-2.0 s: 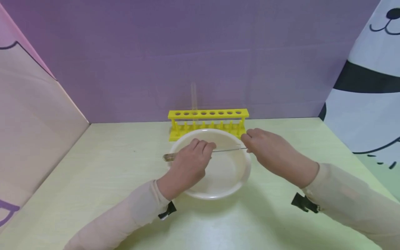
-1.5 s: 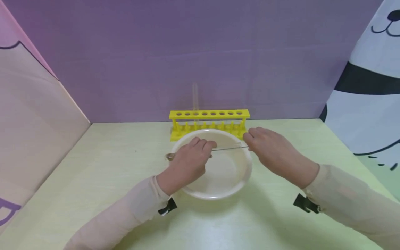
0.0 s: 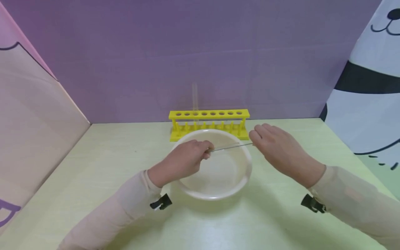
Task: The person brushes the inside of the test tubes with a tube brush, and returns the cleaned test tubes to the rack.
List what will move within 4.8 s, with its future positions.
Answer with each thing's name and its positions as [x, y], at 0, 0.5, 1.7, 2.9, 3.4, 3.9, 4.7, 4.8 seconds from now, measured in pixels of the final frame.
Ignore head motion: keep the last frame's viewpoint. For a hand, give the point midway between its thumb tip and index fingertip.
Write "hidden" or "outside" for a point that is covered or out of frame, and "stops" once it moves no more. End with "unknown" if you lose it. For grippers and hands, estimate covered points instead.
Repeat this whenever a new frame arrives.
clear glass test tube: [203, 151] [203, 152] [201, 154] [198, 160] [196, 161] [195, 161] stops
wire tube brush with tan bristles: [222, 149] [225, 146] [230, 145] [232, 147] [234, 146] [236, 146] stops
left hand: [211, 154] [211, 154] [211, 158] [205, 161] [205, 162] stops
right hand: [260, 141] [264, 137] [271, 132] [276, 132] [278, 132] [278, 133] [281, 132] [281, 132]

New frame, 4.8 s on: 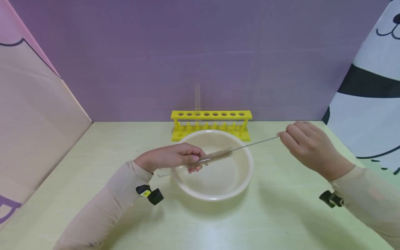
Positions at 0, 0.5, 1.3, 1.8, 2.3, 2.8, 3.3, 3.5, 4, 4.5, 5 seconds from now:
clear glass test tube: [194, 162] [192, 163] [189, 163] [181, 159] [179, 159] [178, 160] [177, 161] [177, 161] [175, 161] [173, 162] [170, 162]
wire tube brush with tan bristles: [241, 147] [242, 146] [245, 145] [241, 141] [242, 140] [244, 140] [245, 139] [245, 140] [248, 140] [251, 140] [256, 139]
left hand: [204, 164] [201, 164] [197, 164] [189, 160] [187, 160] [186, 161] [185, 161] [185, 161] [184, 162] [182, 163] [178, 164]
right hand: [284, 134] [286, 134] [289, 134] [284, 130] [287, 129] [288, 128] [289, 127] [288, 128] [292, 128] [296, 129] [304, 127]

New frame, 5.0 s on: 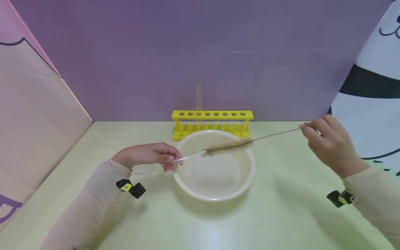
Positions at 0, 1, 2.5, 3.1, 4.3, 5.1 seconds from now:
clear glass test tube: [171, 162] [170, 158] [173, 160] [174, 160] [175, 156] [175, 155]
wire tube brush with tan bristles: [258, 139] [263, 139] [259, 142] [257, 143] [247, 145] [243, 145]
left hand: [179, 164] [180, 158] [184, 161] [184, 161] [185, 157] [186, 155]
right hand: [307, 127] [313, 129] [308, 134] [304, 135] [292, 139] [287, 143]

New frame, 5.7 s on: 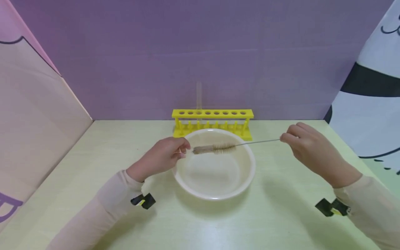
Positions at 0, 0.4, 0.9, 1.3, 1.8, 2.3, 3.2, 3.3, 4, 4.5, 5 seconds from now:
clear glass test tube: [177, 153] [181, 153] [184, 152] [186, 151] [186, 151] [187, 151] [188, 150] [189, 150] [191, 150] stops
wire tube brush with tan bristles: [243, 144] [245, 142] [245, 141] [244, 140] [240, 140] [238, 141] [235, 143] [234, 143] [231, 143] [226, 145] [222, 146]
left hand: [188, 152] [191, 152] [194, 152] [196, 151] [196, 152] [197, 151] [199, 151] [199, 151] [202, 150] [204, 151] [206, 151]
right hand: [287, 143] [288, 141] [287, 140] [287, 138] [282, 138] [280, 141] [277, 142] [276, 142] [273, 143] [267, 144] [264, 145]

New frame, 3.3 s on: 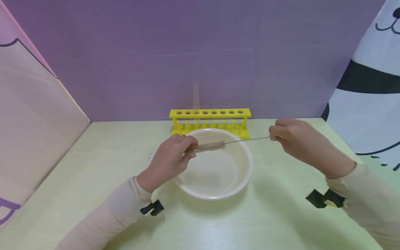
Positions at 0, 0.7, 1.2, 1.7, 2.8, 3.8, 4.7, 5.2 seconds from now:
clear glass test tube: [186, 150] [189, 150] [191, 150] [192, 150] [196, 150] [198, 153] stops
wire tube brush with tan bristles: [232, 142] [228, 143] [224, 145] [220, 145] [214, 148] [211, 150] stops
left hand: [197, 151] [200, 150] [202, 151] [204, 151] [208, 151] [210, 154] [212, 153] [214, 155]
right hand: [273, 140] [270, 142] [265, 143] [262, 144] [250, 147] [246, 148] [247, 147] [249, 146]

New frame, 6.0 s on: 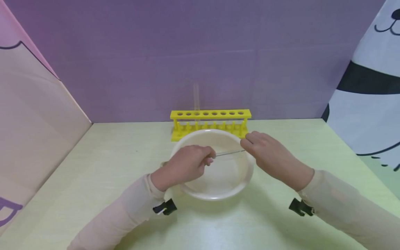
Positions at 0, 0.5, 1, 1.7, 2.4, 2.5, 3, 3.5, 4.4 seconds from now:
clear glass test tube: [200, 158] [201, 160] [201, 161] [203, 161] [203, 162] [202, 162] [201, 162] [196, 164] [188, 166]
wire tube brush with tan bristles: [213, 156] [215, 156] [218, 157] [223, 155] [227, 155] [228, 155] [231, 154] [234, 154] [238, 153]
left hand: [212, 160] [212, 160] [213, 162] [212, 163] [212, 163] [212, 163] [211, 164] [206, 164] [199, 165]
right hand: [251, 149] [255, 148] [258, 148] [265, 148] [270, 147] [271, 148] [275, 146] [278, 146] [284, 145]

